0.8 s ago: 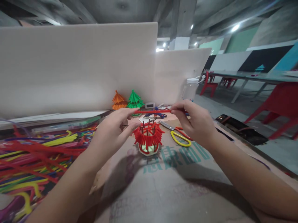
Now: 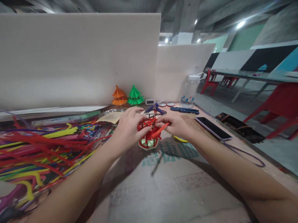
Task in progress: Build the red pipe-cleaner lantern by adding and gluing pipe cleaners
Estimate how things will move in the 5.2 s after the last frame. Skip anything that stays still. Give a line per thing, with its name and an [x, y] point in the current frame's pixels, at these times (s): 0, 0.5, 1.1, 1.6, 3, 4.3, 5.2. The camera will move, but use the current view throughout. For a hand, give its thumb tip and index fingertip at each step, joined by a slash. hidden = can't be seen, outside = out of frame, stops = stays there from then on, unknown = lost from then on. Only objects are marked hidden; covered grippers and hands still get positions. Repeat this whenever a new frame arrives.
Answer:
red pipe-cleaner lantern: [149, 133] [147, 132] [148, 133] [148, 132] [144, 129] stops
red pipe cleaner: [160, 130] [161, 116] [155, 123] [160, 107] [156, 114] [186, 95] [151, 109]
left hand: [150, 127]/[148, 118] [145, 132]/[141, 110] [141, 122]/[144, 118] [148, 134]/[143, 110] [139, 117]/[139, 117] [117, 107]/[121, 100] [139, 124]/[135, 106]
right hand: [157, 124]/[157, 126] [158, 120]/[155, 121] [157, 125]/[153, 126] [161, 113]/[159, 116] [163, 115]/[157, 114] [183, 96]/[180, 96] [149, 116]/[148, 115]

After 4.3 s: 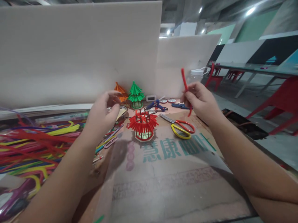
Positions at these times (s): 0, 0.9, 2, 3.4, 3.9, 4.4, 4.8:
red pipe-cleaner lantern: [143, 125] [143, 126] [143, 132] [144, 132] [144, 131] stops
red pipe cleaner: [187, 92] [152, 107] [149, 117] [148, 118] [160, 96] [154, 107] [156, 112]
left hand: [117, 105]/[121, 98] [139, 122]/[136, 103] [138, 117]/[142, 115] [143, 119]/[144, 119] [138, 135]/[140, 109] unknown
right hand: [184, 93]/[181, 93] [150, 114]/[149, 113] [145, 124]/[143, 124] [146, 125]/[145, 126] [162, 94]/[156, 102] [155, 108]/[150, 109] [158, 113]/[153, 113]

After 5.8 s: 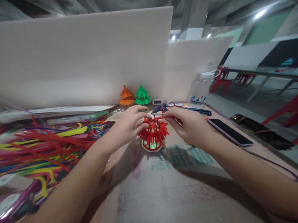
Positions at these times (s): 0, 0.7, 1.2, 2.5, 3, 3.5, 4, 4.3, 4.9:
red pipe cleaner: [168, 117] [178, 126] [175, 127] stops
left hand: [150, 123]/[154, 118] [153, 128]/[153, 129] [154, 128]/[154, 129] [152, 122]/[155, 123] [153, 122]/[156, 123] [154, 123]/[156, 124] stops
right hand: [168, 118]/[164, 118] [166, 121]/[161, 122] [164, 124]/[156, 125] [165, 123]/[158, 125] [165, 124]/[159, 126] [163, 124]/[159, 128] stops

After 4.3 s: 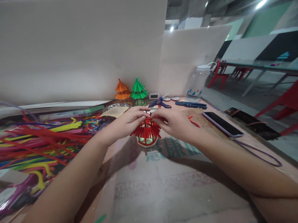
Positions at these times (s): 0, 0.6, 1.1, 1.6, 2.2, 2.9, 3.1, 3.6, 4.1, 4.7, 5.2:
left hand: [146, 117]/[151, 119] [145, 117]/[150, 118] [152, 121]/[153, 121] [152, 121]/[154, 121] [150, 124]/[151, 121] [143, 116]/[147, 116] [143, 116]/[147, 115] [143, 116]/[148, 115] [145, 116]/[148, 118] [148, 118]/[150, 116] [147, 123]/[149, 117]

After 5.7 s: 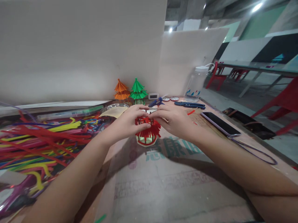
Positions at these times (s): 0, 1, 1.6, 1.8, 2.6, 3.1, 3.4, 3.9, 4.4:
left hand: [151, 125]/[153, 119] [143, 117]/[146, 119] [153, 123]/[153, 119] [152, 122]/[153, 119] [151, 122]/[153, 119] [145, 115]/[148, 115] [148, 119]/[150, 118] [151, 121]/[154, 120] [151, 121]/[152, 120]

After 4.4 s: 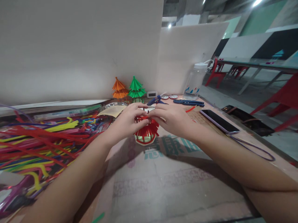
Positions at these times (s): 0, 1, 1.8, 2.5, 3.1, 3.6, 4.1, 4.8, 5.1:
red pipe cleaner: [164, 118] [164, 118] [163, 118] [164, 118] [163, 118] [164, 117] [175, 108] [158, 92] [147, 74]
scissors with yellow and red handles: hidden [193, 121] [193, 121] [193, 121] [193, 121] [193, 121] [193, 121] [193, 121] [178, 122]
left hand: [149, 119]/[150, 118] [143, 119]/[143, 120] [149, 120]/[150, 118] [146, 117]/[147, 116] [141, 115]/[143, 116] [141, 110]/[144, 110] [153, 114]/[160, 110] [135, 100]/[135, 104] [128, 94]/[128, 98]
right hand: [152, 114]/[149, 118] [152, 115]/[149, 119] [151, 114]/[148, 117] [151, 114]/[148, 117] [151, 114]/[149, 118] [153, 112]/[150, 115] [160, 105]/[158, 108] [184, 86]/[182, 76] [181, 125]/[179, 119]

